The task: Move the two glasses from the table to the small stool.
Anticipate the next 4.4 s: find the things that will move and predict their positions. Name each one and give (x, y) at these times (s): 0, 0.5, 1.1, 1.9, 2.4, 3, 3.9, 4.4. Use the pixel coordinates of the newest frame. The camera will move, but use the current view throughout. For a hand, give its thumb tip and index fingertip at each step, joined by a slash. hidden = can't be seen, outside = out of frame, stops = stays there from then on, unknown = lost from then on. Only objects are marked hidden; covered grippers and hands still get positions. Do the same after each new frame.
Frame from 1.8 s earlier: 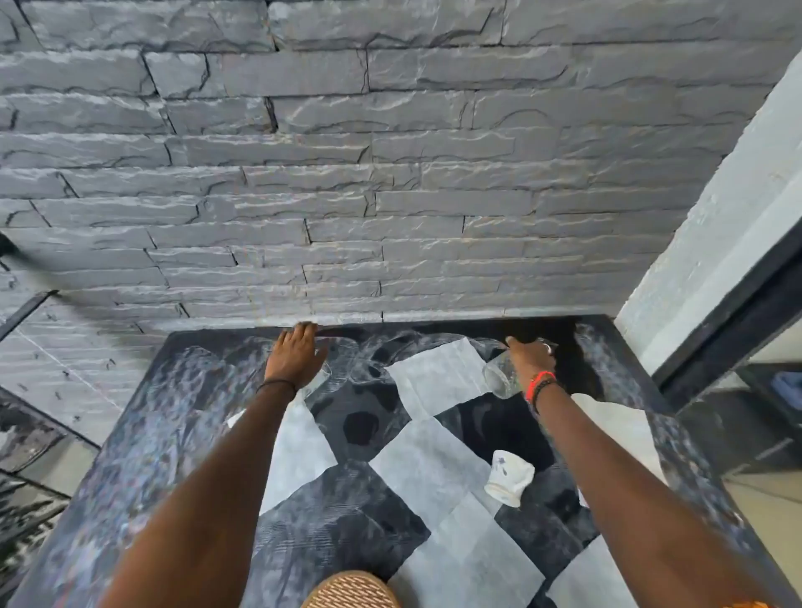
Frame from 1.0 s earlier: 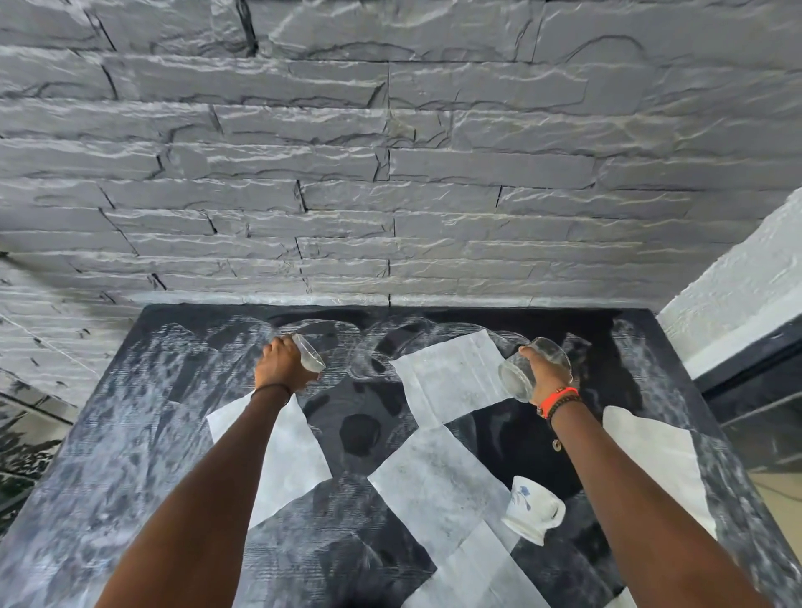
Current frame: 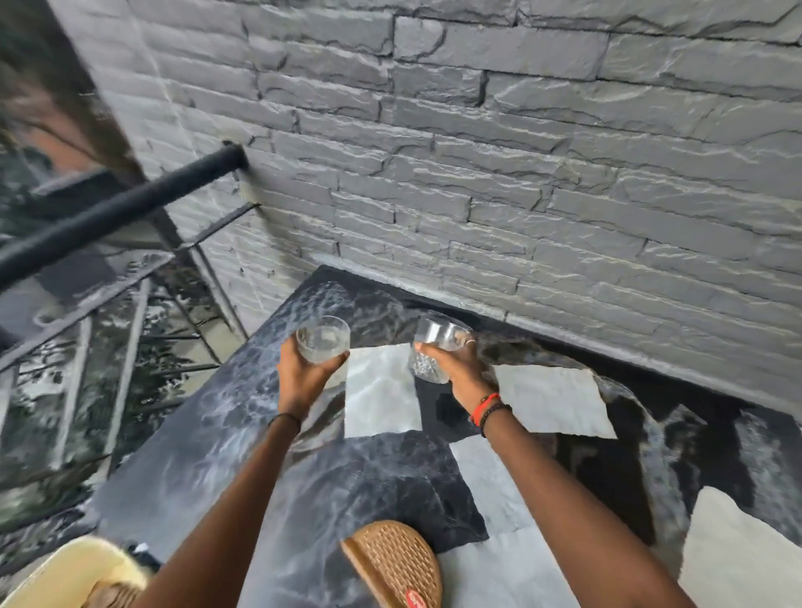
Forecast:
clear drinking glass: (323, 342) (128, 497) outside outside outside outside stops
clear patterned drinking glass: (436, 347) (261, 445) outside outside outside outside outside outside
left hand: (345, 354)/(310, 336) (168, 507)/(102, 482) outside outside outside outside outside outside
right hand: (413, 347)/(442, 336) (222, 459)/(273, 410) outside outside outside outside outside outside

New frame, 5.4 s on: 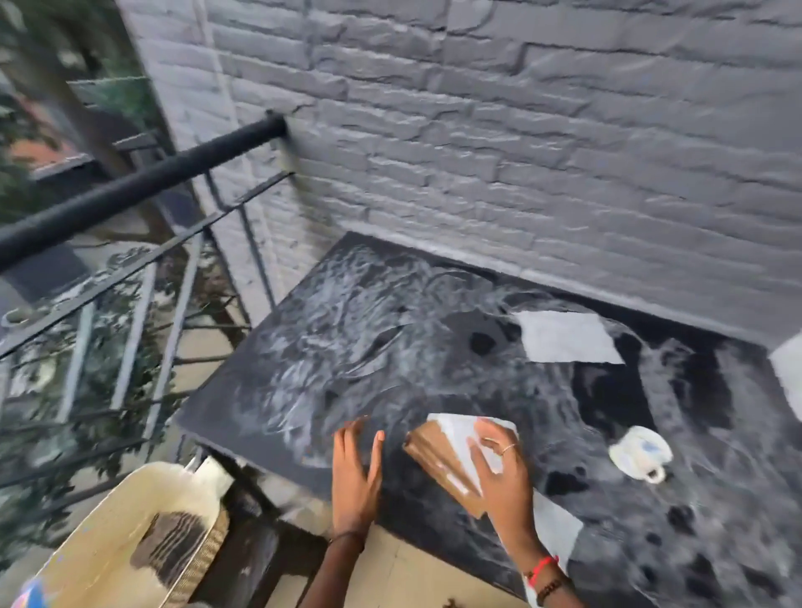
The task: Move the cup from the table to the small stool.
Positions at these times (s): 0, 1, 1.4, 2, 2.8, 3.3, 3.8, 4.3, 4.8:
white floral cup: (640, 454) (656, 445) (649, 442) (540, 398) (279, 508) (222, 570) (221, 582) stops
left hand: (380, 437)/(369, 421) (650, 457)/(625, 445) (646, 460)/(628, 451) (528, 421)/(518, 400) (297, 533)/(278, 485) outside/(174, 600) outside outside/(183, 602) (225, 521)/(228, 503)
right hand: (464, 444)/(471, 424) (669, 453)/(669, 462) (667, 463)/(661, 462) (556, 401)/(550, 405) (313, 489)/(314, 496) (249, 567)/(249, 575) (250, 584)/(243, 590) (239, 594)/(246, 589) (267, 555)/(258, 549)

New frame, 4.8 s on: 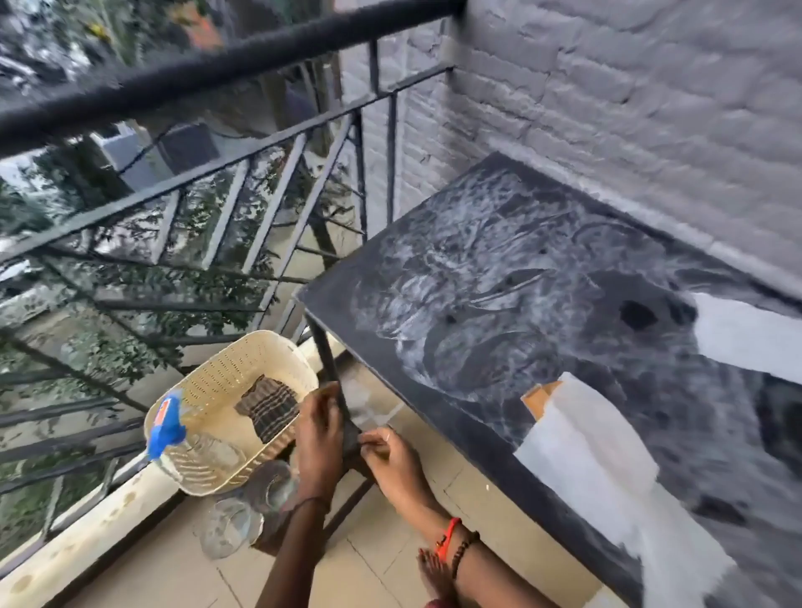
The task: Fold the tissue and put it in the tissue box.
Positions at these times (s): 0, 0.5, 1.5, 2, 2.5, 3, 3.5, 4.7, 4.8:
brown tissue holder: (540, 400) (540, 400) (551, 398) (596, 380) (617, 281) (619, 292) (601, 270) (585, 278) (585, 278)
white paper tissue: (586, 458) (586, 458) (583, 454) (636, 447) (663, 404) (661, 397) (679, 440) (696, 449) (704, 447)
white paper tissue: (679, 558) (679, 558) (679, 558) (679, 558) (679, 558) (679, 558) (683, 350) (708, 371) (708, 371)
left hand: (333, 403)/(338, 388) (533, 391)/(539, 384) (563, 384)/(571, 391) (603, 352)/(592, 350) (604, 284)/(601, 284) (599, 288)/(595, 288) (578, 268)/(576, 267) (664, 322)/(674, 323) (695, 348)/(716, 349)
right hand: (364, 450)/(358, 441) (614, 459)/(622, 450) (646, 447)/(652, 442) (719, 460)/(720, 459) (730, 451)/(727, 453) (706, 378)/(686, 348) (682, 388)/(669, 392) (749, 442)/(767, 449) (757, 434)/(778, 439)

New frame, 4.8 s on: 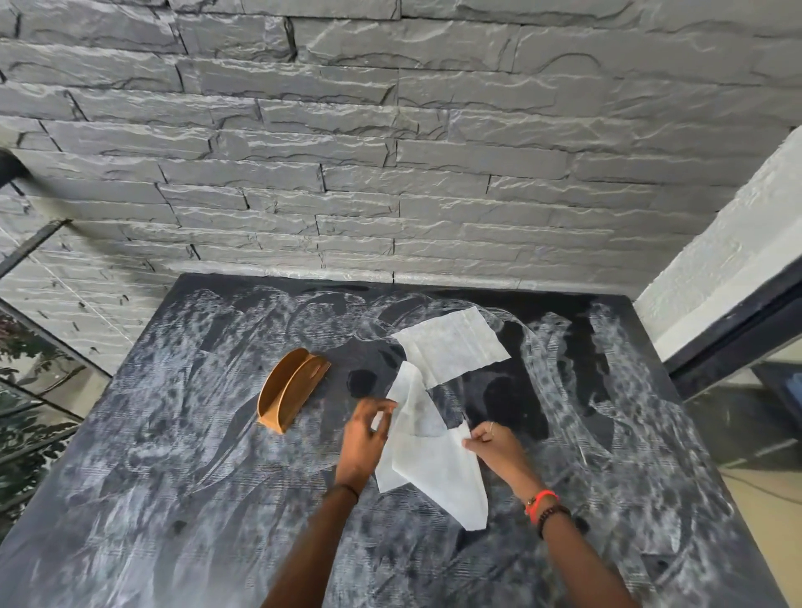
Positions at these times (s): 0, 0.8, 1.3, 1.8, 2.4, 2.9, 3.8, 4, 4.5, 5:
white paper tissue: (445, 474) (456, 469) (455, 485) (449, 522) (452, 534) stops
white paper tissue: (412, 407) (412, 407) (412, 407) (412, 407) (412, 407) (413, 426) (410, 393) (418, 393) (450, 475) (444, 516)
left hand: (389, 412)/(399, 408) (436, 456)/(422, 461) (409, 494)/(412, 482) (400, 497)/(390, 485) (376, 400)/(383, 403) (392, 398)/(402, 367) (411, 354)/(414, 356) (406, 352)/(404, 364) (398, 453)/(387, 461) (383, 511)/(376, 514)
right hand: (464, 445)/(472, 445) (502, 473)/(487, 458) (508, 463)/(507, 464) (497, 498)/(510, 494) (454, 407)/(453, 419) (409, 380)/(416, 379) (431, 409)/(427, 399) (458, 404)/(449, 391) (512, 458)/(503, 452) (504, 505)/(505, 484)

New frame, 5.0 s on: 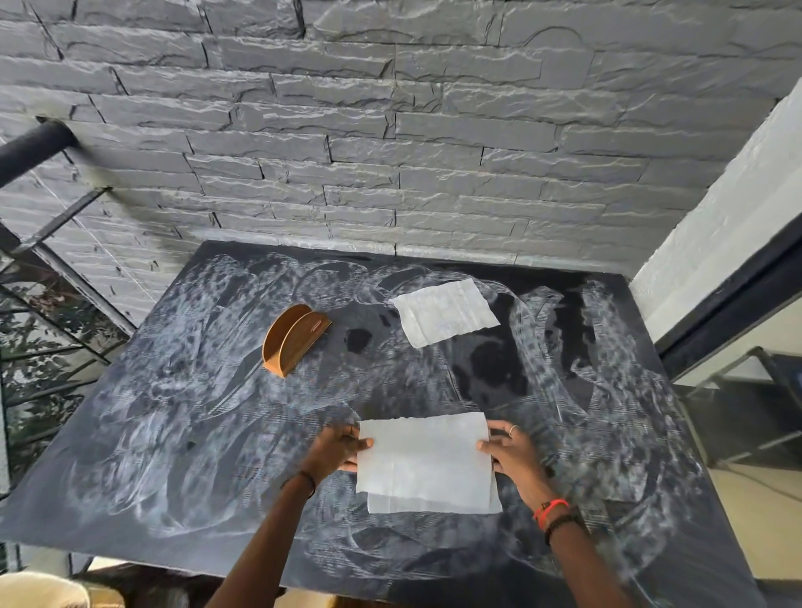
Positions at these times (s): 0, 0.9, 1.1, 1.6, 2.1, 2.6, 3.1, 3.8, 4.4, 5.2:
white paper tissue: (432, 504) (432, 504) (432, 504) (432, 504) (432, 504) (432, 504) (432, 504) (432, 504) (441, 467) (476, 464)
white paper tissue: (425, 459) (436, 468) (433, 468) (433, 468) (433, 468) (433, 468) (433, 468) (433, 468) (441, 466) (476, 463)
white paper tissue: (444, 312) (444, 312) (444, 312) (444, 312) (442, 312) (441, 320) (426, 372) (432, 467) (440, 466) (476, 465)
left hand: (367, 445)/(360, 445) (371, 420)/(353, 437) (360, 382)/(358, 393) (388, 330)/(392, 339) (405, 320)/(407, 328) (402, 319)/(397, 310) (376, 363)/(373, 351) (373, 475)/(362, 463) (391, 465)/(375, 471) (447, 436)/(435, 440)
right hand: (479, 448)/(481, 431) (494, 429)/(500, 429) (498, 389)/(499, 386) (505, 321)/(496, 322) (488, 318)/(487, 323) (483, 311)/(485, 313) (479, 378)/(472, 354) (491, 483)/(489, 449) (428, 479)/(418, 458) (442, 465)/(450, 442)

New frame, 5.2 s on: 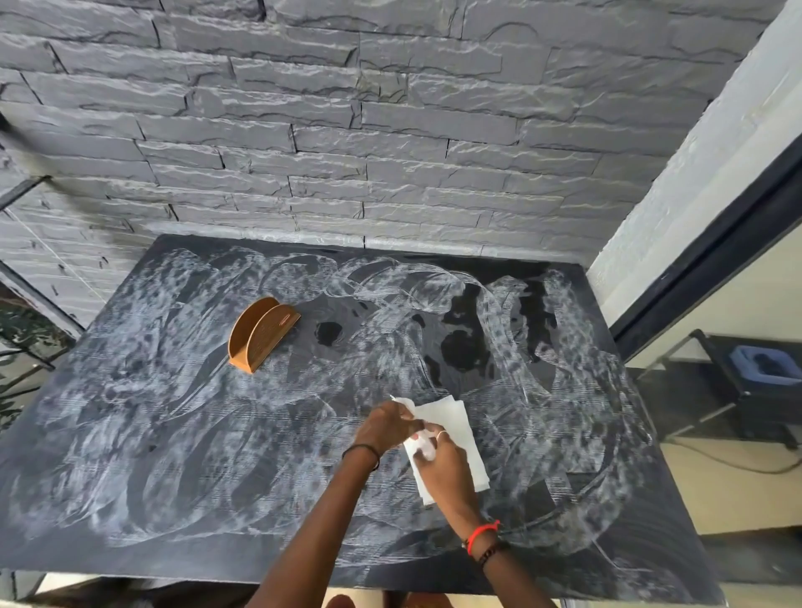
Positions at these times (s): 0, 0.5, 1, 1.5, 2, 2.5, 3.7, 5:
brown tissue holder: (261, 333) (261, 333) (261, 333) (261, 333) (261, 333) (258, 331) (264, 348) (241, 360)
white paper tissue: (449, 448) (447, 448) (451, 447) (437, 405) (383, 369) (295, 312) (261, 327) (244, 336)
white paper tissue: (449, 448) (446, 449) (450, 449) (436, 408) (384, 373) (302, 318) (272, 333) (255, 339)
white paper tissue: (449, 448) (447, 447) (452, 445) (438, 402) (382, 366) (291, 309) (253, 322) (235, 334)
left hand: (420, 422)/(409, 426) (411, 426)/(399, 434) (436, 435)/(432, 441) (428, 390)/(414, 387) (360, 354)/(349, 353) (235, 328)/(238, 319) (230, 357)/(239, 331) (210, 390)/(226, 356)
right hand: (416, 450)/(423, 427) (473, 440)/(470, 441) (470, 436)/(476, 431) (449, 392)/(446, 387) (382, 358)/(376, 355) (299, 297)/(295, 289) (263, 299)/(268, 303) (256, 345)/(240, 349)

